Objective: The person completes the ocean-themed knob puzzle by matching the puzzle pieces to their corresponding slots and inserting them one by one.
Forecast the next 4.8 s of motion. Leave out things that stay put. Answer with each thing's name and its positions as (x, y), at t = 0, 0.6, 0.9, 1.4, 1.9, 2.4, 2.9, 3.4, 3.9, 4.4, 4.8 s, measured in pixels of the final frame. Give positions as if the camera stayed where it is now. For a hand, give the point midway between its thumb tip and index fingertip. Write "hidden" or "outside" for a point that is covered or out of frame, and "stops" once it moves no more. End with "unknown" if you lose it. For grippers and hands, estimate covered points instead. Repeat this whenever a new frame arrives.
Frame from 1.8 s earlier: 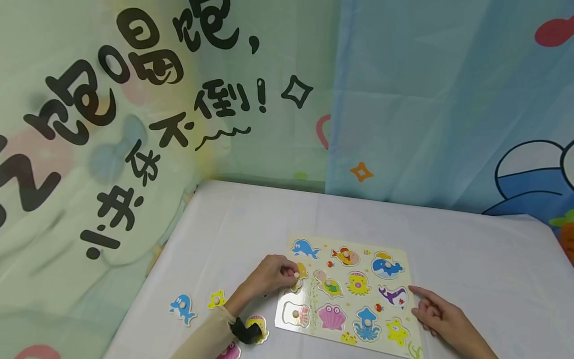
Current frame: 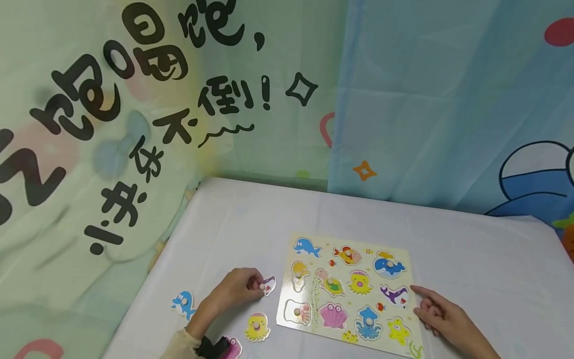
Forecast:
purple whale puzzle piece: (266, 285) (267, 285) (266, 284) (308, 279) (375, 290) (397, 294) (401, 294) (401, 295) (402, 294) (397, 294) (394, 293)
left hand: (275, 285) (276, 284) (275, 282) (314, 279) (375, 287) (399, 294) (403, 295) (403, 297) (408, 295) (401, 289) (349, 265)

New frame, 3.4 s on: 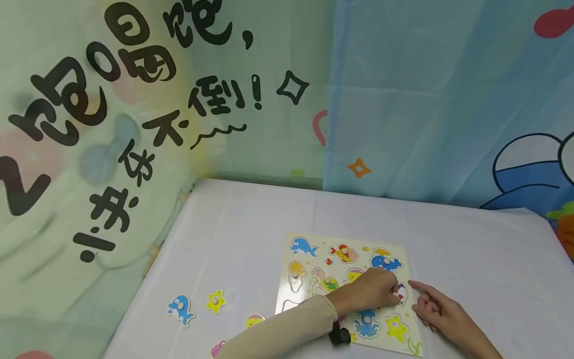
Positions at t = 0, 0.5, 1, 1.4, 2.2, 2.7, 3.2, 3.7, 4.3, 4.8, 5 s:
blue dolphin puzzle piece: (181, 308) (181, 308) (181, 308) (181, 308) (181, 308) (184, 309) (184, 308) (213, 291) (285, 251) (305, 247) (307, 247)
left hand: (401, 295) (405, 293) (398, 287) (345, 265) (199, 281) (200, 300) (198, 300) (224, 286) (291, 247) (312, 243) (313, 244)

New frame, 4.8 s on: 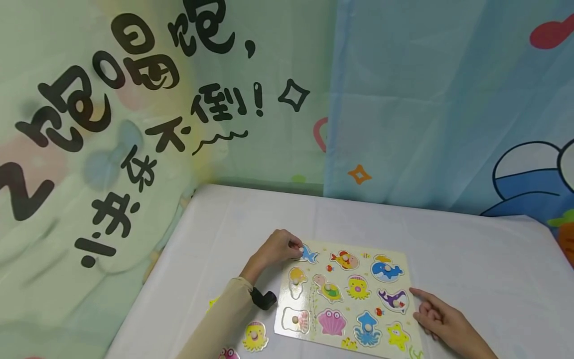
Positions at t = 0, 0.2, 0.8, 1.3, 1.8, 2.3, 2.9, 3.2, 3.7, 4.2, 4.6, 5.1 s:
yellow starfish puzzle piece: (213, 303) (213, 303) (213, 303) (213, 303) (213, 303) (213, 303) (215, 307) (216, 307) (216, 308) (216, 307) (216, 308) (252, 311)
left hand: (312, 249) (314, 250) (314, 251) (313, 251) (312, 246) (253, 254) (229, 302) (229, 304) (230, 305) (231, 304) (231, 304) (263, 307)

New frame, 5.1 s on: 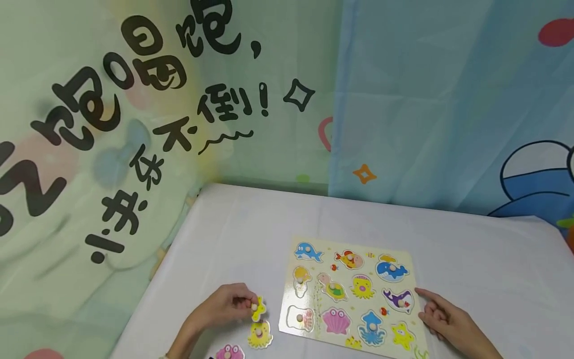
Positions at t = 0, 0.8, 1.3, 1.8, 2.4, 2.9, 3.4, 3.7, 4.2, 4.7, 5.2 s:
yellow starfish puzzle piece: (257, 308) (369, 328) (402, 337) (405, 338) (407, 336) (407, 340) (408, 340) (407, 340) (403, 336) stops
left hand: (268, 306) (372, 324) (406, 332) (409, 333) (409, 329) (408, 332) (408, 333) (415, 333) (375, 304) (269, 294) (246, 347)

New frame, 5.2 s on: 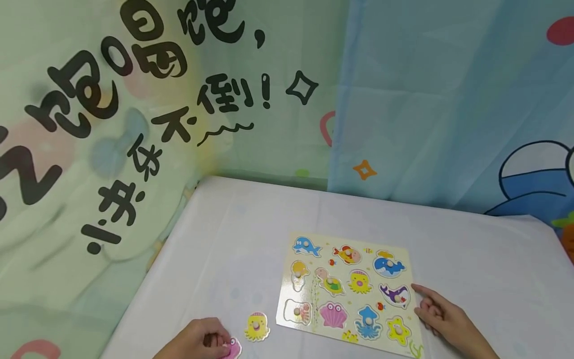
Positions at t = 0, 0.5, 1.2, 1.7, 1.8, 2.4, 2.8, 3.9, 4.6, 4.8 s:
pink shell puzzle piece: (231, 348) (230, 349) (229, 349) (241, 342) (250, 338) (314, 319) (334, 316) stops
left hand: (243, 340) (242, 341) (242, 342) (254, 333) (262, 330) (320, 312) (339, 309) (344, 309) (344, 308) (329, 294)

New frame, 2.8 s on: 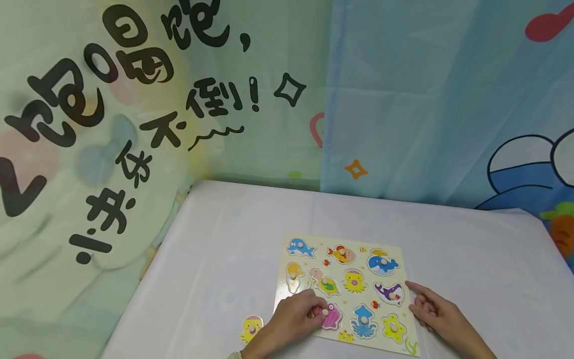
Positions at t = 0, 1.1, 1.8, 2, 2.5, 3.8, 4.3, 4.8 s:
yellow octopus puzzle piece: (252, 328) (252, 328) (252, 328) (252, 328) (252, 328) (306, 292) (349, 284) (357, 282)
left hand: (334, 309) (339, 309) (339, 307) (324, 294) (264, 301) (313, 291) (350, 282) (360, 280)

